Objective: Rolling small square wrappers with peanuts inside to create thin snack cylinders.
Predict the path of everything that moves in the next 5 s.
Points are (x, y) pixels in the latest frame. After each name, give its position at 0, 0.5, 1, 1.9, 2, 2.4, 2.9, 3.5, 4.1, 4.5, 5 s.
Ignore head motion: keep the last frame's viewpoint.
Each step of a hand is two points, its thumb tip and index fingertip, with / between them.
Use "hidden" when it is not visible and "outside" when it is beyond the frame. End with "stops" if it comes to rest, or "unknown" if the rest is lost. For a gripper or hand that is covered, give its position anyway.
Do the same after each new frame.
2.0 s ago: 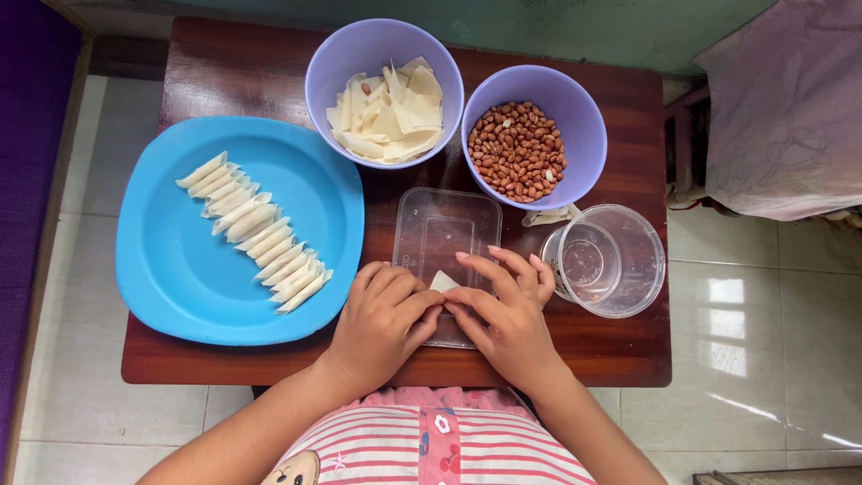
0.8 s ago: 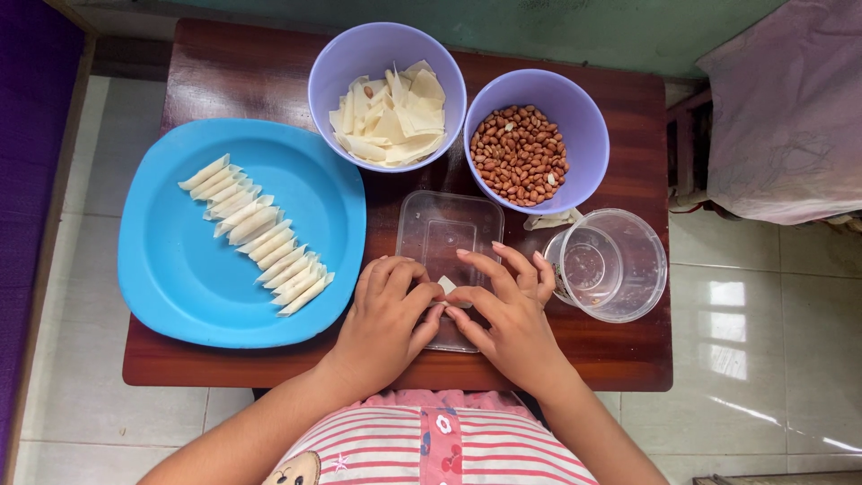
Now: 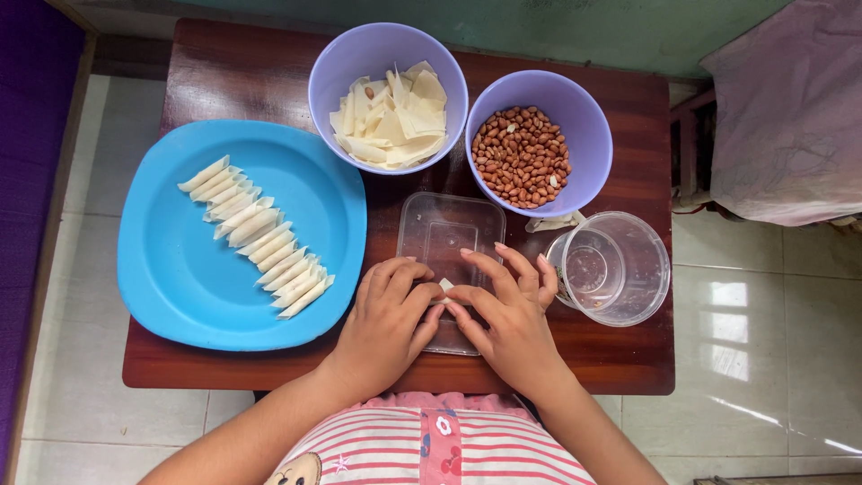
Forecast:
right hand: (450, 304)/(454, 296) (449, 305)/(451, 298) (452, 305)/(452, 298) (578, 294)/(581, 294) (574, 292)/(579, 295) (617, 287)/(604, 286) (473, 297)/(448, 292) (476, 295)/(455, 296) (465, 295)/(443, 291) (474, 306)/(445, 286) (448, 309)/(453, 300)

